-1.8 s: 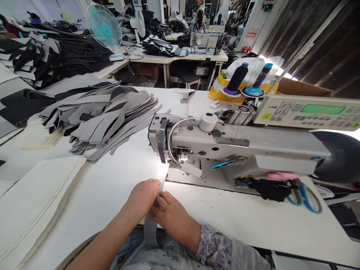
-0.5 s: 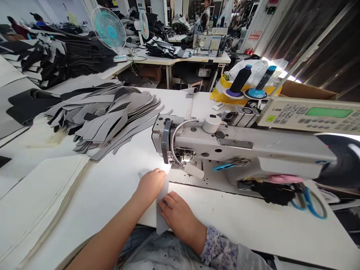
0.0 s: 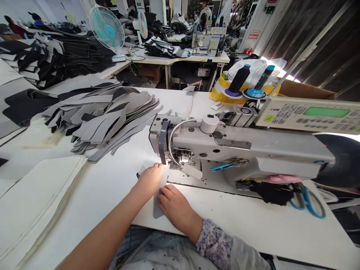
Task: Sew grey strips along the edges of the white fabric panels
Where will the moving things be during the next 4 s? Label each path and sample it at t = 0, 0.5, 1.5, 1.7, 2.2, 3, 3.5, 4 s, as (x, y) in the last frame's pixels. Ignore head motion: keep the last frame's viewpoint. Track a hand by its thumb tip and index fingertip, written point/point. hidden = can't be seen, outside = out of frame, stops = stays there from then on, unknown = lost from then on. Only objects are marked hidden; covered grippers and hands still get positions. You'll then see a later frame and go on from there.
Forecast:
grey fabric strip: (163, 184) (158, 197) (165, 175) (164, 174) (170, 172) (172, 172) (174, 172) hidden
white fabric panel: (139, 150) (140, 145) (143, 139) (144, 137) (144, 133) (147, 130) stops
grey fabric strip: hidden hidden hidden hidden hidden (104, 148) (102, 151) (145, 184)
left hand: (156, 173)/(161, 173) (162, 172)/(164, 172) (161, 170)/(165, 172) (161, 167)/(165, 170) (163, 161)/(164, 162) (107, 147)/(109, 145) (107, 147)/(101, 149) unknown
right hand: (158, 205)/(159, 201) (160, 196)/(158, 190) (164, 186)/(163, 185) (165, 186)/(163, 184) (166, 185)/(162, 179) (166, 185)/(160, 181) (165, 183)/(161, 181) (153, 196)/(148, 192)

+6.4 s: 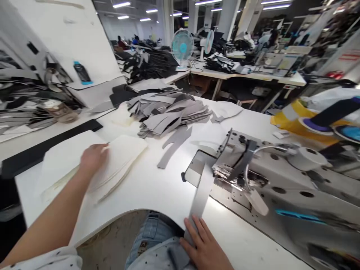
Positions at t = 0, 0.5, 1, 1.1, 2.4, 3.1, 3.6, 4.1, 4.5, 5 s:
grey fabric strip: (200, 201) (199, 199) (198, 201) (199, 200) (201, 227) (198, 229) (199, 228) (196, 224) stops
white fabric panel: hidden (64, 157) (95, 158) (94, 159) (186, 218) (189, 209) (189, 207) (188, 203) (186, 201) (191, 175)
right hand: (185, 248)/(182, 236) (182, 246)/(181, 239) (182, 246)/(183, 241) (182, 247)/(183, 240) (205, 204)/(200, 202) (207, 200)/(202, 197) (208, 201)/(203, 196) (206, 197)/(202, 194) (205, 193)/(201, 189) (209, 193)/(205, 190)

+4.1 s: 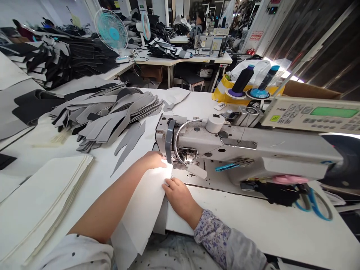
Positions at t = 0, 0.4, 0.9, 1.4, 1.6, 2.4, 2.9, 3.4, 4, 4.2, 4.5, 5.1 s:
grey fabric strip: (161, 219) (160, 216) (159, 218) (158, 224) (158, 222) (163, 220) (165, 200) (163, 197) (160, 196) (161, 194) (162, 192) (165, 182)
white fabric panel: (143, 206) (141, 204) (140, 179) (140, 175) (143, 169) (144, 160) (148, 155) (150, 149) (152, 142) (152, 141) (150, 142) (146, 142)
right hand: (168, 189)/(163, 188) (167, 185)/(163, 183) (169, 183)/(165, 183) (160, 219)/(157, 205) (160, 220)/(157, 208) (164, 213)/(162, 206) (163, 209)/(161, 199) (162, 208)/(163, 198) (161, 200)/(160, 186) (161, 201)/(161, 190) (162, 198)/(161, 187) (164, 192)/(163, 184)

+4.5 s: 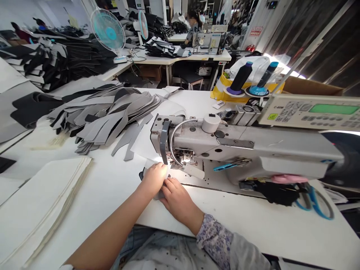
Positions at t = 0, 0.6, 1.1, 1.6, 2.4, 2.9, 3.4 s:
grey fabric strip: (160, 193) (163, 183) (166, 174) (173, 171) (176, 169) hidden hidden
white fabric panel: (144, 144) (137, 146) (139, 138) (143, 130) (144, 115) stops
grey fabric strip: (136, 137) (136, 137) (136, 137) (136, 137) (126, 132) (149, 200) (155, 210)
left hand: (160, 172)/(164, 174) (161, 173)/(166, 173) (166, 168)/(167, 172) (163, 160)/(165, 158) (124, 157)/(128, 149) (150, 196)/(157, 198) (163, 168)/(167, 162)
right hand: (160, 199)/(159, 188) (163, 193)/(161, 186) (167, 186)/(166, 177) (168, 185)/(166, 175) (167, 185)/(162, 178) (159, 211)/(152, 203) (164, 216)/(157, 209)

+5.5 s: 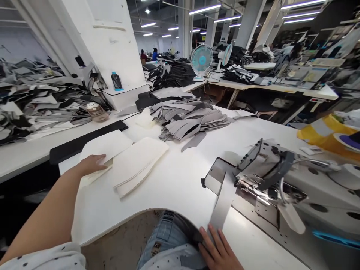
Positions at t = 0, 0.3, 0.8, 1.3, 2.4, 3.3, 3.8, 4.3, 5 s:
grey fabric strip: (223, 204) (221, 205) (222, 206) (228, 208) (225, 252) (225, 244) (223, 232) (219, 226) (219, 231)
white fabric panel: (104, 149) (101, 150) (124, 158) (132, 153) (233, 218) (234, 214) (229, 210) (226, 205) (227, 172)
left hand: (111, 159)/(106, 155) (102, 155)/(101, 157) (136, 173)/(135, 168) (141, 162)/(135, 165) (229, 184)/(219, 180) (232, 181)/(225, 178) unknown
right hand: (205, 254)/(199, 243) (205, 253)/(202, 246) (213, 257)/(205, 252) (228, 262)/(210, 249) (228, 212)/(223, 205) (229, 213)/(224, 203) (228, 207)/(224, 200) (226, 202)/(222, 195) (220, 221)/(220, 213)

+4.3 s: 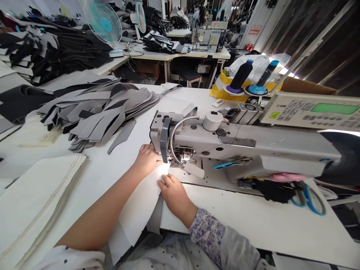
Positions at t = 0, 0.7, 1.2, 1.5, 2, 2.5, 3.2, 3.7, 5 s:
grey fabric strip: (155, 218) (151, 226) (157, 220) (160, 219) (158, 207) (159, 195) (161, 186) (162, 181) (164, 176)
white fabric panel: (139, 206) (135, 169) (138, 160) (139, 155) (139, 156) (139, 151) (140, 148) (142, 145) (141, 138)
right hand: (163, 187)/(158, 183) (157, 212)/(155, 205) (160, 210)/(156, 203) (161, 208)/(156, 200) (156, 217)/(156, 202) (158, 213)/(156, 201) (159, 203)/(157, 190) (160, 202)/(157, 190) (163, 189)/(161, 184)

